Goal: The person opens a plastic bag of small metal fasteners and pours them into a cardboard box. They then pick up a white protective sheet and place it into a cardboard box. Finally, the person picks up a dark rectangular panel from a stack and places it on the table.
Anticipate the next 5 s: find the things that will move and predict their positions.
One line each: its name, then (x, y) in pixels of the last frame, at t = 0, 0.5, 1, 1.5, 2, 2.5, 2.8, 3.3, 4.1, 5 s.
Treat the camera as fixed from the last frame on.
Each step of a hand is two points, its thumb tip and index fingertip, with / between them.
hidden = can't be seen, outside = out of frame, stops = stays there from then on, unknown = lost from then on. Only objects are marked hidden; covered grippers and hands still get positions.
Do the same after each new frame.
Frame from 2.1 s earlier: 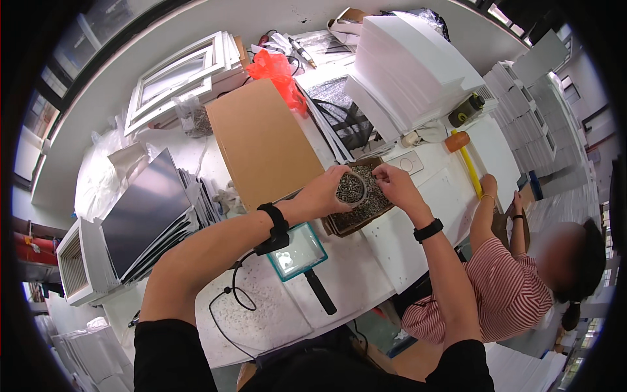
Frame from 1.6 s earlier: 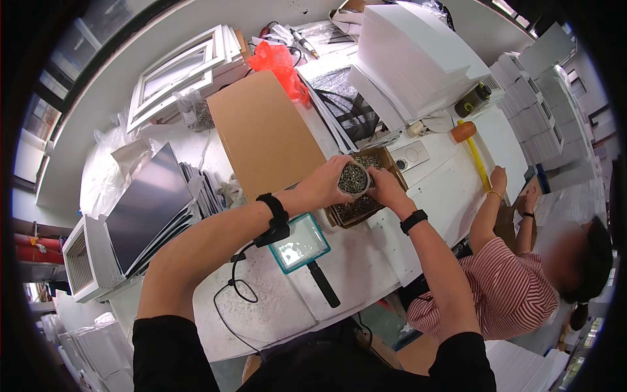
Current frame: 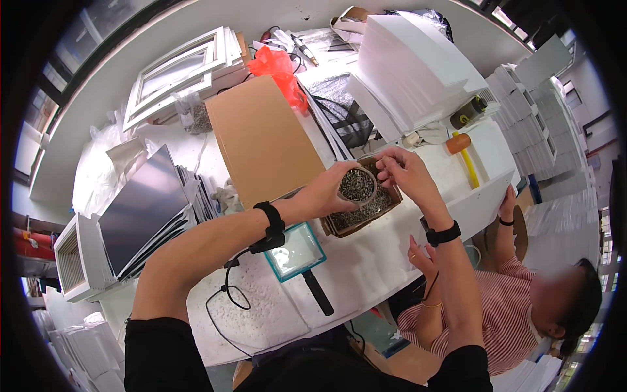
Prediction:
small round cup of screws: (358, 186) (353, 191) (349, 186) (353, 186) (352, 186) (330, 200) (279, 236) (193, 305) (189, 300) (189, 300)
left hand: (356, 206)/(359, 167) (352, 212)/(355, 172) (350, 206)/(350, 167) (356, 205)/(357, 168) (355, 208)/(354, 167) (334, 225)/(333, 176) (286, 264)/(280, 207) (201, 321)/(184, 289) (165, 304)/(153, 285) unknown
right hand: (385, 159)/(377, 158) (361, 199)/(362, 187) (368, 190)/(370, 188) (359, 178)/(360, 175) (371, 167)/(362, 165) (397, 176)/(389, 172) (399, 223)/(391, 219) (288, 327)/(285, 323) (255, 329)/(260, 329) outside

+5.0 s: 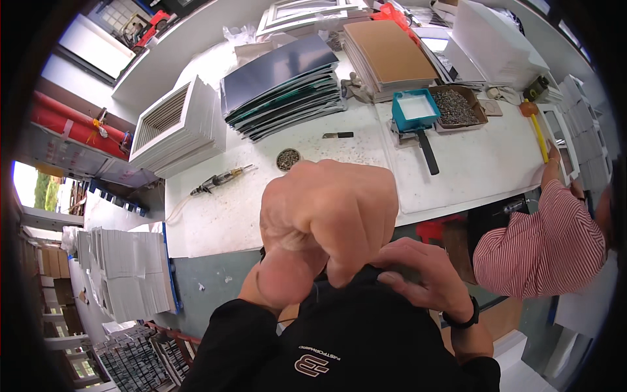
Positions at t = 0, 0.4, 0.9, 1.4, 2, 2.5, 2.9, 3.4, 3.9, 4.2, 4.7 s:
left hand: (216, 304)/(328, 271) outside/(418, 319) (122, 249)/(297, 278) (256, 52)/(299, 104) (300, 58)/(325, 92) (319, 63)/(350, 88) (331, 68)/(361, 89) (328, 72)/(356, 89) (366, 122)/(398, 136) (452, 263)/(471, 204) (451, 263)/(475, 213)
right hand: (381, 278)/(373, 257) (383, 292)/(373, 262) (361, 288)/(374, 241) (357, 274)/(365, 234) (353, 268)/(361, 229) (357, 261)/(369, 219) (359, 254)/(372, 214) (363, 240)/(372, 201) (501, 184)/(479, 142) (574, 173)/(554, 124) (572, 165)/(546, 114)

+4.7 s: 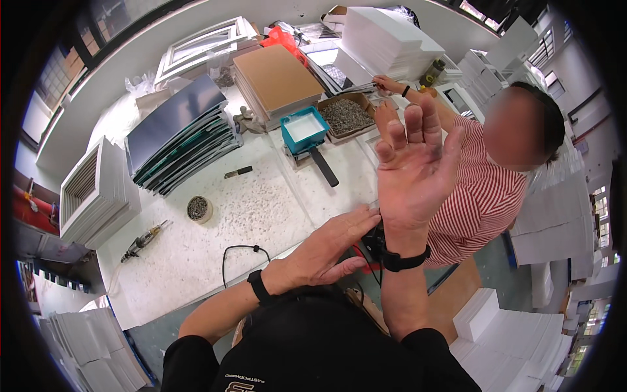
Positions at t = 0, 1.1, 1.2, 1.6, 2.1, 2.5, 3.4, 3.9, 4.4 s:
left hand: (366, 265)/(375, 212) (358, 275)/(365, 226) (356, 275)/(362, 227) (275, 270)/(277, 254) (242, 336)/(240, 335) (247, 339)/(246, 339) (312, 357)/(313, 354) (266, 353)/(261, 368) (250, 349)/(250, 358)
right hand: (465, 135)/(424, 98) (430, 133)/(383, 103) (420, 133)/(373, 106) (315, 244)/(296, 236) (368, 343)/(317, 326) outside (271, 241)/(274, 244) (272, 231)/(281, 238) (269, 234)/(280, 242)

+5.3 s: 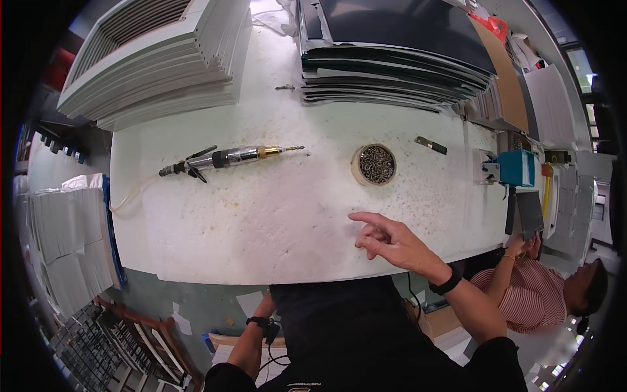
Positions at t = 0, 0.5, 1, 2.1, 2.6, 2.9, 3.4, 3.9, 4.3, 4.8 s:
small round cup of screws: (374, 165) (374, 165) (374, 165) (374, 165) (374, 165) (374, 165) (374, 165) (374, 165) (370, 162) (385, 136)
white rectangular frame: (132, 22) (132, 22) (132, 22) (132, 22) (147, 22) (153, 43) (250, 224) (291, 282) (292, 256) (315, 224)
left hand: (289, 296)/(285, 286) (417, 281)/(412, 271) (464, 308)/(458, 297) (278, 101)/(271, 80) (132, 61)/(137, 39) unknown
right hand: (368, 238)/(357, 226) (568, 204)/(565, 181) (560, 252)/(556, 240) (522, 244)/(502, 233) (504, 234)/(477, 221) (501, 242)/(476, 228) (499, 232)/(476, 222) (409, 203)/(415, 176) (367, 183)/(368, 139) (379, 153)/(391, 113)

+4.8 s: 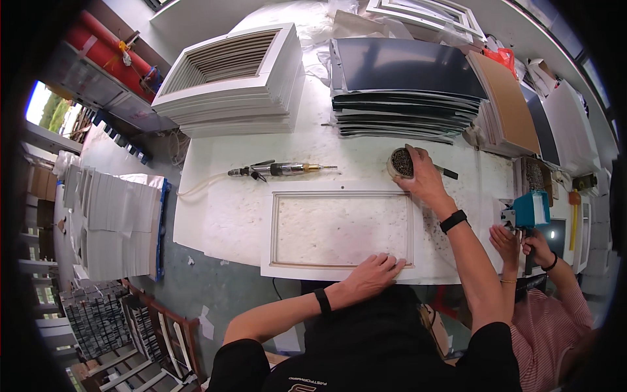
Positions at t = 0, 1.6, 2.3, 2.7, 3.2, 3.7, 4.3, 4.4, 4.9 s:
white rectangular frame: (341, 230) (351, 228) (361, 223) stops
dark rectangular panel: (407, 66) (407, 66) (407, 66) (407, 66) (414, 72) (415, 71) (426, 71) (417, 71) (426, 79)
left hand: (392, 280)/(404, 260) (286, 208)/(277, 182) (338, 125)/(329, 91) (358, 109)/(347, 82) (358, 111)/(346, 82) (361, 113)/(349, 81) (377, 119)/(377, 89) (368, 119)/(367, 90) (361, 121)/(363, 91)
right hand: (399, 178)/(409, 146) (418, 238)/(431, 225) (477, 160)/(485, 146) (480, 96)/(481, 97) (483, 99)/(482, 104) (483, 94)/(483, 100) (500, 90)/(498, 98) (487, 90)/(488, 95) (489, 109)/(488, 119)

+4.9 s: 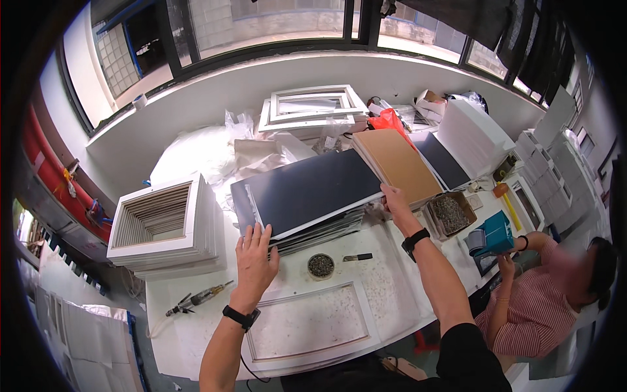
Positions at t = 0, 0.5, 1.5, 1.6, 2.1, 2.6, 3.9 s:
dark rectangular panel: (315, 191) (317, 188) (318, 170) (318, 169) (311, 148) (275, 183) (323, 310)
white protective sheet: hidden hidden (331, 205) (331, 205) (295, 199) (275, 216) (158, 210)
left hand: (273, 250)/(266, 226) (274, 252)/(261, 223) (274, 252)/(266, 224) (275, 251)/(267, 222) (262, 256)/(241, 229) (275, 242)/(256, 218) (173, 235)/(163, 218)
right hand: (380, 184)/(381, 194) (384, 174)/(391, 182) (376, 140)/(372, 145) (379, 138)/(372, 141) (388, 141)/(379, 141) (368, 188)/(361, 182) (403, 313)/(398, 305)

